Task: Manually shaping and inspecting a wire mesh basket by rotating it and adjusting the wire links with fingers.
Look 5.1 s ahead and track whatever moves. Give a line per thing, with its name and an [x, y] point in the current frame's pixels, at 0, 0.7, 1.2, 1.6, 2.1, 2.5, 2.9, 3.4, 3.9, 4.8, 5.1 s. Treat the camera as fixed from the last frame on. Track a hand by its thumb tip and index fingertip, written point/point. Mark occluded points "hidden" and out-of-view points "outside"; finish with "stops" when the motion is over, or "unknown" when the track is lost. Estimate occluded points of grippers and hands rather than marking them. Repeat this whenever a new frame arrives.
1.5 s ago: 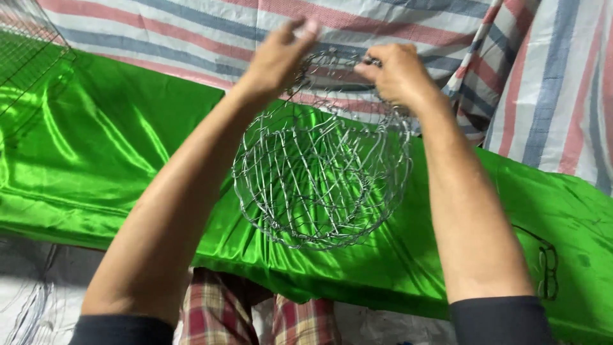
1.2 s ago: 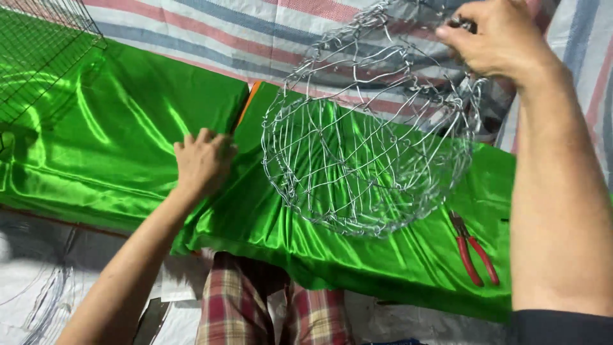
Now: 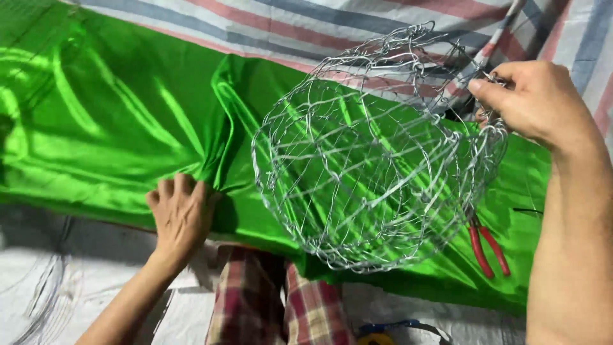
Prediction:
silver wire mesh basket: [378, 151] [361, 165] [354, 174] [361, 173] [366, 151] [355, 159] [363, 156] [353, 152] [353, 158] [342, 146] [349, 140]
green satin cloth: [345, 182] [340, 194] [341, 198] [343, 189] [353, 191] stops
left hand: [215, 196]/[203, 189] [159, 260]/[141, 259] [194, 168]/[174, 162] [176, 129]/[166, 133] [305, 239]/[271, 197] [357, 272]/[334, 247] [359, 263]/[332, 255] [354, 263]/[327, 250] [334, 287]/[312, 258] [255, 70]/[275, 90] [263, 53]/[286, 76]
right hand: [480, 89]/[490, 96] [472, 101]/[478, 106] [454, 99]/[452, 111] [464, 199]/[451, 191] [402, 248]/[423, 231] [373, 257]/[386, 240] [378, 254]/[393, 243] [395, 248]/[410, 232] [395, 250]/[406, 234] [450, 194]/[427, 169] [460, 217]/[438, 182]

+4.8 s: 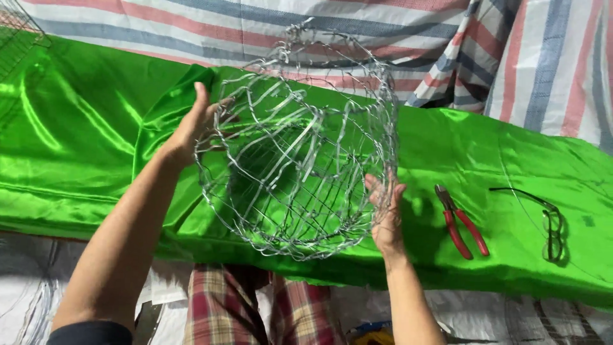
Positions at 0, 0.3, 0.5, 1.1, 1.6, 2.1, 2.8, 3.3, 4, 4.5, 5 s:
silver wire mesh basket: [299, 146] [300, 139] [306, 156] [297, 148] [298, 149] [294, 148] [288, 139] [294, 157] [306, 142] [305, 149] [301, 166]
left hand: [196, 78]/[233, 98] [194, 61]/[238, 82] [218, 67]/[245, 98] [246, 222]/[224, 194] [235, 190]/[229, 200] [286, 267]/[267, 252] [294, 258]/[268, 254] [323, 273]/[307, 248] [337, 250]/[326, 252] [330, 259]/[333, 258] [303, 275]/[290, 247]
right hand: [408, 186]/[391, 165] [414, 208]/[398, 176] [411, 229]/[406, 201] [376, 238]/[389, 218] [375, 239]/[368, 236] [326, 253]/[341, 236] [326, 247]/[336, 242] [361, 225]/[368, 200] [371, 200]/[370, 203] [373, 204]/[373, 207] [389, 214]/[397, 197]

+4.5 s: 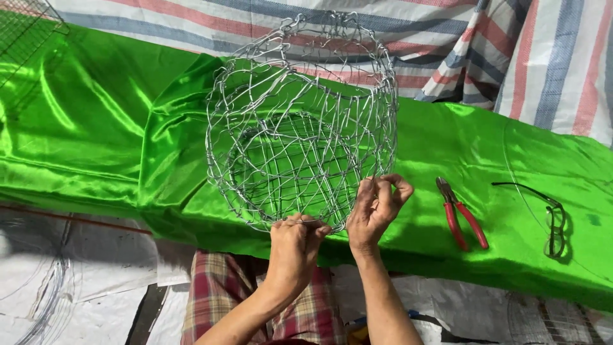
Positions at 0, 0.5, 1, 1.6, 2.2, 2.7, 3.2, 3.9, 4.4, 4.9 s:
silver wire mesh basket: [303, 125] [296, 136] [300, 139] [299, 140] [303, 142] [298, 144] [297, 147] [298, 137] [303, 141] [296, 136]
left hand: [323, 232]/[327, 232] [294, 236]/[284, 213] outside [271, 71]/[304, 39] [332, 19]/[325, 39] [329, 46]/[322, 54] [311, 41]/[308, 46] [370, 19]/[350, 25] [369, 88]/[342, 14] outside
right hand: [367, 181]/[367, 185] [381, 190]/[390, 176] [358, 212]/[377, 182] [357, 212]/[369, 184] [369, 48]/[366, 51] [351, 46]/[346, 30] [322, 82]/[334, 68] [387, 159]/[382, 145] [388, 163]/[373, 162] [387, 172]/[371, 162]

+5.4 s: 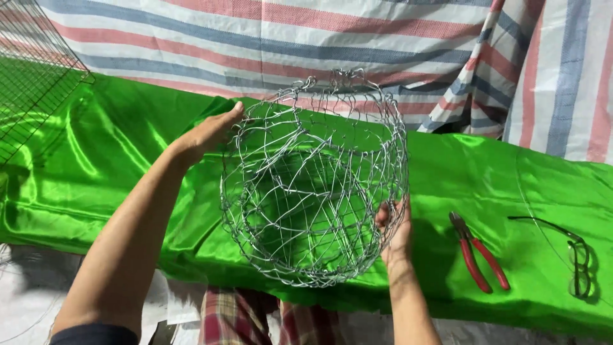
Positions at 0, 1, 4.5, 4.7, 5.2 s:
silver wire mesh basket: [315, 180] [308, 188] [317, 206] [315, 208] [316, 195]
left hand: [244, 100]/[245, 112] [355, 70]/[348, 78] [303, 129]/[302, 154] [297, 125]/[298, 150] [264, 107]/[272, 135]

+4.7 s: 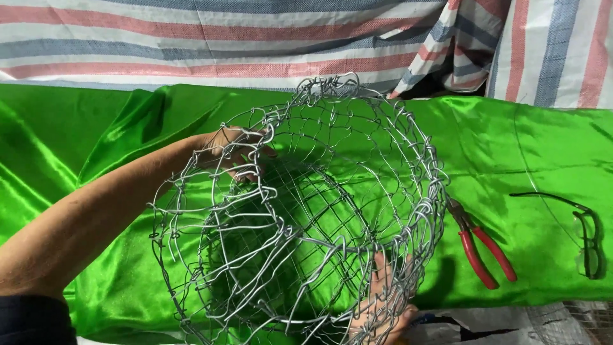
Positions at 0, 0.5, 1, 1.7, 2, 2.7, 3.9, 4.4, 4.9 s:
silver wire mesh basket: [302, 218] [302, 210] [310, 203] [289, 172] [288, 189] [289, 203] [298, 201] [299, 196] [304, 169]
left hand: [260, 118]/[267, 146] [210, 104]/[231, 133] [213, 123]/[234, 172] [184, 130]/[207, 159] [120, 174]/[164, 162] [127, 264]/[119, 221] [118, 172]/[178, 150] [142, 167]/[182, 138] [63, 181]/[151, 138]

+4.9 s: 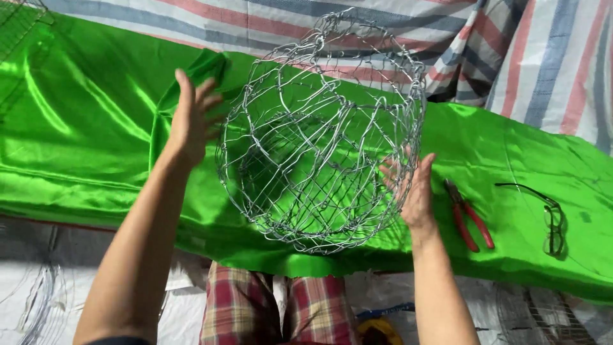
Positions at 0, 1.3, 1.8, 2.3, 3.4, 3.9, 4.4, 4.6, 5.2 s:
silver wire mesh basket: [324, 134] [317, 142] [330, 143] [338, 135] [337, 151] [343, 145] [339, 153] [342, 153] [333, 149]
left hand: [180, 75]/[220, 80] [275, 242]/[251, 218] [259, 214]/[233, 188] [247, 195]/[240, 178] [245, 149]/[245, 130] [239, 168]/[219, 148] [271, 235]/[248, 175] [272, 232]/[248, 181] [289, 231]/[246, 200]
right hand: [433, 162]/[402, 144] [394, 210]/[395, 195] [418, 223]/[430, 205] [426, 140]/[403, 129] [387, 169]/[378, 169] [397, 179]/[390, 177] [345, 256]/[376, 233] [336, 251]/[352, 242] [411, 220]/[375, 209]

